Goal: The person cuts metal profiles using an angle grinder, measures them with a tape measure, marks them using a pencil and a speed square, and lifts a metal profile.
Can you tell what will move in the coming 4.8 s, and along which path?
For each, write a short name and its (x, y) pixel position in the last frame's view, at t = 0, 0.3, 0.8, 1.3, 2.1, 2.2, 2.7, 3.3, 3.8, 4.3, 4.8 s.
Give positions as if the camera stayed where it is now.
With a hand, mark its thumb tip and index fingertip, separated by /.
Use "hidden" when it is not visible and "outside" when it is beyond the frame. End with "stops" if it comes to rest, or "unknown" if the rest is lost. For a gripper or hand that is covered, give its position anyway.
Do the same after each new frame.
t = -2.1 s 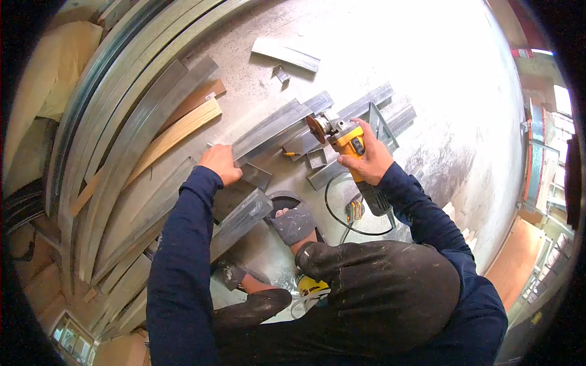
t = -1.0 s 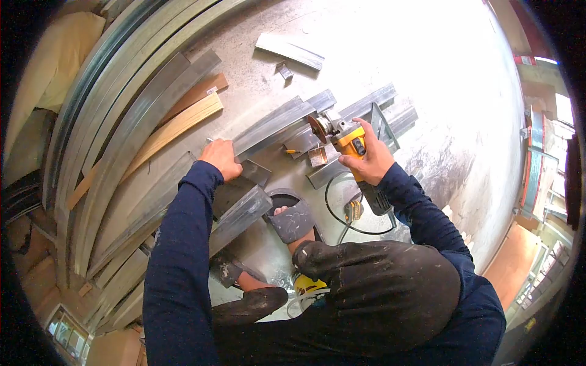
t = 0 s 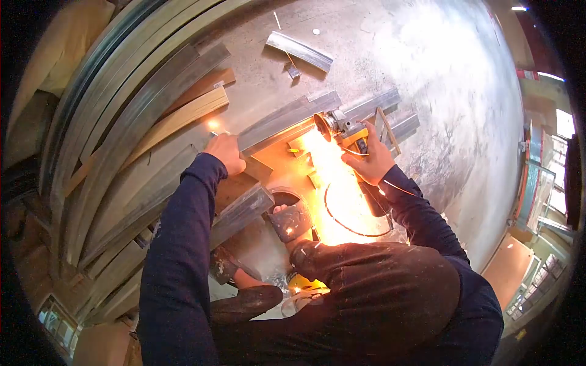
left hand: (238, 160)/(231, 151) (237, 159)/(230, 150) (237, 159)/(229, 150) (237, 159)/(231, 151) (237, 160)/(229, 152) (238, 159)/(230, 151) (238, 158)/(233, 153) (239, 160)/(233, 153) (250, 157)/(237, 140) (248, 155)/(236, 139) (257, 150)/(235, 139)

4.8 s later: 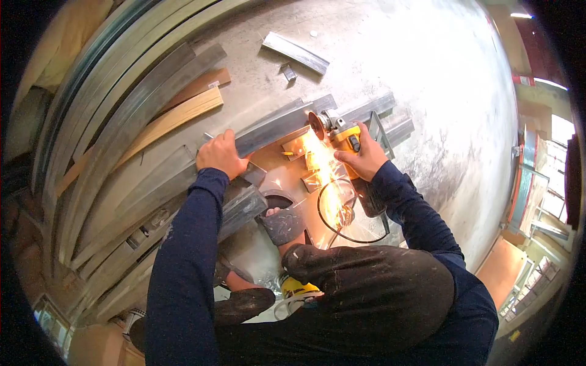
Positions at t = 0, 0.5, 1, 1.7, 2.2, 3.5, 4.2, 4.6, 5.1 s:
yellow angle grinder: (349, 146) (349, 145) (349, 146) (349, 144) (348, 140) (346, 138) (346, 135) stops
right hand: (338, 154)/(359, 122) (336, 154)/(358, 119) (338, 156)/(360, 123) (336, 154)/(354, 121) (335, 148)/(357, 115) (334, 146)/(354, 112) (332, 144)/(352, 111) (333, 141)/(353, 107) (331, 139)/(351, 106)

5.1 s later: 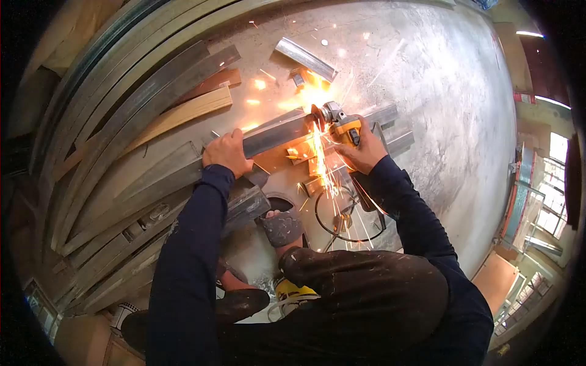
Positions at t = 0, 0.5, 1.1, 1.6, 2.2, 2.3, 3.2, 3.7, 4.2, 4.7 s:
yellow angle grinder: (350, 138) (362, 150) (357, 157) (355, 157) (354, 150) (354, 148) (352, 148) (359, 155) (364, 155) (365, 157)
long grey metal profile: (253, 143) (254, 136) (261, 136) (264, 137) (263, 135) (262, 135) (260, 134) (259, 135) (227, 118) (188, 128)
left hand: (251, 158)/(237, 140) (248, 149)/(236, 134) (242, 157)/(243, 139) (244, 156)/(244, 141) (252, 150)/(243, 141) (252, 149)/(243, 140) (251, 150)/(245, 140) (246, 156)/(242, 140) (229, 134)/(217, 117) (176, 109)/(165, 87)
right hand: (337, 146)/(358, 115) (351, 152)/(368, 119) (346, 163)/(364, 131) (344, 162)/(364, 132) (343, 156)/(364, 125) (342, 156)/(364, 125) (340, 154)/(361, 122) (347, 157)/(364, 130) (353, 158)/(366, 135) (355, 159)/(366, 138)

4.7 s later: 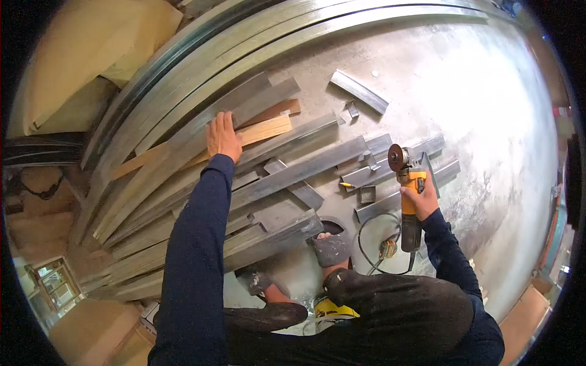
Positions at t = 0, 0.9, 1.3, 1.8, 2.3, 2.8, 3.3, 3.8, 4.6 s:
yellow angle grinder: (412, 188) (413, 184) (392, 146) (366, 145) (358, 143) (358, 144) (358, 143) (351, 142) (342, 141)
long grey metal profile: (200, 145) (258, 177) (259, 183) stops
left hand: (239, 133)/(228, 112) (261, 179)/(256, 165) (268, 195)/(248, 183) (272, 197)/(251, 181) stops
right hand: (403, 190)/(414, 170) (402, 190)/(411, 163) (393, 163)/(386, 124) (379, 161)/(355, 129) (375, 157)/(346, 127) (373, 156)/(344, 128) (373, 154)/(347, 125) (369, 153)/(338, 125) (360, 147)/(329, 129)

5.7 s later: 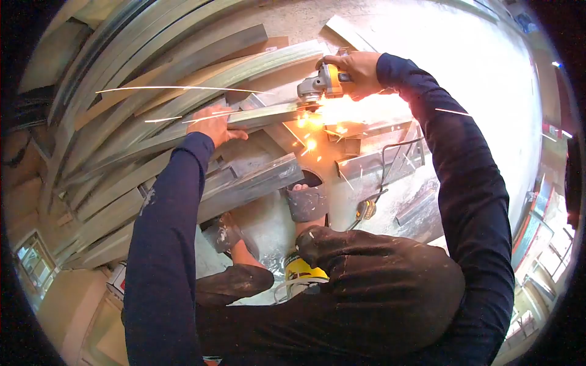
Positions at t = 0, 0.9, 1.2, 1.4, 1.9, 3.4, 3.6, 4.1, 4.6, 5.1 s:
yellow angle grinder: (334, 81) (333, 80) (335, 80) (334, 80) (333, 81) (347, 85) (345, 88) stops
left hand: (247, 138)/(225, 118) (247, 138)/(225, 115) (247, 138)/(225, 116) (248, 139)/(223, 119) (247, 139)/(225, 117) (223, 143)/(229, 124) stops
right hand: (353, 91)/(318, 65) (351, 90)/(317, 66) (356, 94)/(323, 70) (355, 91)/(321, 68) (354, 92)/(319, 65) (365, 104)/(332, 70) (365, 106)/(329, 70) stops

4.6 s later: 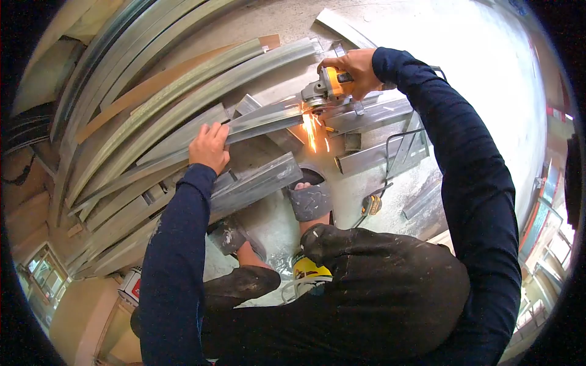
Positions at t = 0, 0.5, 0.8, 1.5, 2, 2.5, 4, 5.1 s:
yellow angle grinder: (336, 82) (336, 83) (336, 82) (323, 80) (321, 78) (326, 80) (321, 80) (381, 83)
left hand: (222, 148)/(227, 126) (222, 148)/(227, 127) (222, 147)/(227, 128) (225, 145)/(227, 127) (225, 143)/(227, 128) (226, 144)/(227, 127) (227, 143)/(227, 126) (237, 134)/(231, 123)
right hand: (357, 98)/(321, 69) (358, 98)/(321, 68) (359, 100)/(321, 68) (344, 89)/(307, 67) (339, 91)/(310, 70) (346, 89)/(311, 67) (341, 89)/(304, 66) (378, 104)/(375, 60)

